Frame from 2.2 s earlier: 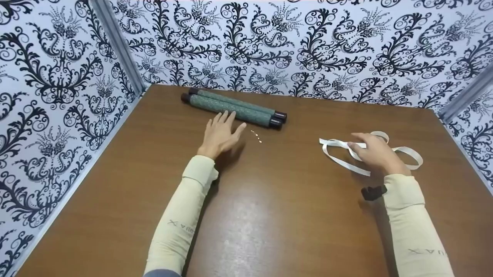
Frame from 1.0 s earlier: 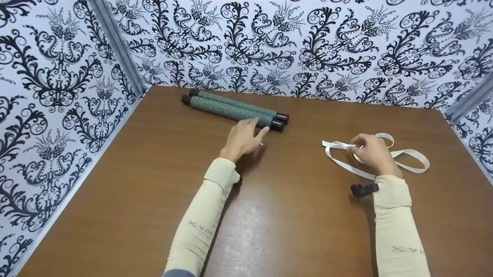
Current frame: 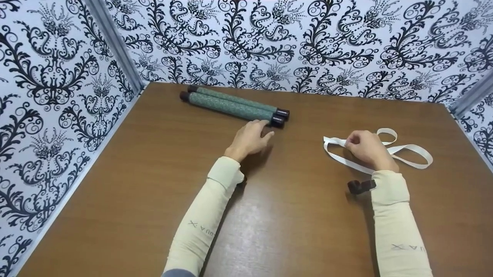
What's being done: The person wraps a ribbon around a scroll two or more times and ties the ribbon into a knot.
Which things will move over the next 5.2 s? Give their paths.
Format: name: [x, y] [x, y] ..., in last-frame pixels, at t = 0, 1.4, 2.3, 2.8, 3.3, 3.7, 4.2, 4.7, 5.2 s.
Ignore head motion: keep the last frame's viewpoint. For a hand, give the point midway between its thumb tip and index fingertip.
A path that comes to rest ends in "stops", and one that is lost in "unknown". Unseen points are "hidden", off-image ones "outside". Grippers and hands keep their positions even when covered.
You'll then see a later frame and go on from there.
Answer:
white ribbon: [362, 148] [348, 144] [328, 157] [328, 149] [323, 141] [325, 137] [324, 132] [323, 128] [322, 126]
left hand: [272, 129] [306, 140] [300, 152] [288, 148] [277, 139] [267, 137] [250, 130] [236, 126] [224, 124]
right hand: [350, 147] [302, 154] [307, 149] [316, 147] [326, 143] [335, 141] [348, 137] [364, 134] [371, 132]

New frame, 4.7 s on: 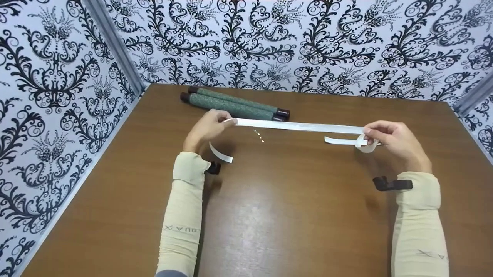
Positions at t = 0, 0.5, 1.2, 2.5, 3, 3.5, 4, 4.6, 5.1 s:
white ribbon: [324, 129] [322, 127] [317, 125] [303, 129] [299, 145] [297, 147] [295, 149] stops
left hand: [236, 127] [224, 125] [207, 122] [177, 120] [172, 126] [173, 128] [187, 128] [213, 142] [206, 142]
right hand: [365, 133] [373, 132] [389, 130] [437, 128] [441, 147] [439, 159] unknown

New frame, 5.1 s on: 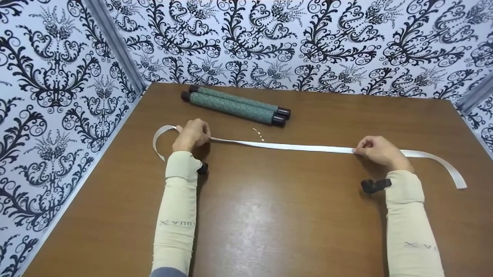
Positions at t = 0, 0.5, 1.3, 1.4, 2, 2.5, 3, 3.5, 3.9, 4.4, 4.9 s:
white ribbon: [293, 147] [292, 145] [290, 145] [290, 145] [288, 147] [287, 147] [280, 146] stops
left hand: [206, 141] [187, 135] [143, 130] [137, 130] [122, 133] [184, 131] [230, 143] stops
right hand: [357, 153] [356, 153] [356, 153] [356, 153] [356, 153] [356, 153] [356, 152] [316, 127] [282, 119] [266, 114] [264, 116]

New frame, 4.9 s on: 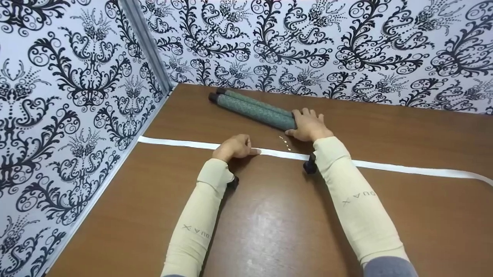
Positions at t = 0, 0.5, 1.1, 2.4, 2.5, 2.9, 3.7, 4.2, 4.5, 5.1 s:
green double-roller scroll: [263, 111] [265, 113] [274, 116] [228, 124] [228, 124] [233, 130] [230, 139] stops
left hand: [256, 153] [256, 153] [253, 153] [179, 139] stops
right hand: [291, 124] [294, 129] [300, 134] [244, 147] [243, 150] [245, 158] [232, 165] [225, 167] [224, 167] [257, 140]

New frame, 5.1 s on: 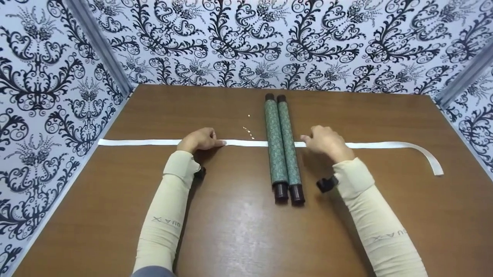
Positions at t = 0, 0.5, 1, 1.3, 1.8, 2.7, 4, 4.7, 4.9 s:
left hand: [221, 145] [221, 145] [221, 145] [224, 145] [249, 143] [248, 150] [256, 134] [256, 138] [260, 137]
right hand: [307, 138] [305, 145] [307, 150] [309, 150] [309, 147] [305, 148] [300, 152] [305, 151] [307, 152]

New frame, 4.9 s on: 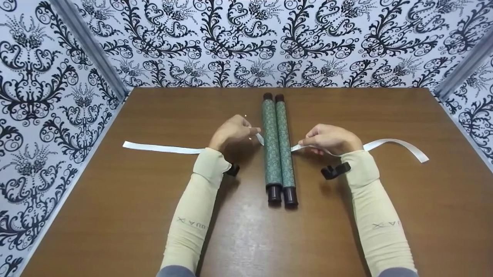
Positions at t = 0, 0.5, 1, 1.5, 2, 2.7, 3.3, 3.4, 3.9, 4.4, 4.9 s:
white ribbon: [263, 143] [268, 135] [268, 132] [271, 129] [276, 123] stops
left hand: [257, 138] [266, 129] [272, 123] [278, 120] [282, 122] [280, 118] [280, 118] [280, 117] [278, 116] stops
right hand: [305, 151] [302, 137] [296, 123] [290, 117] [285, 117] [285, 116] [278, 122] [279, 121] [282, 119] [280, 114] [294, 101]

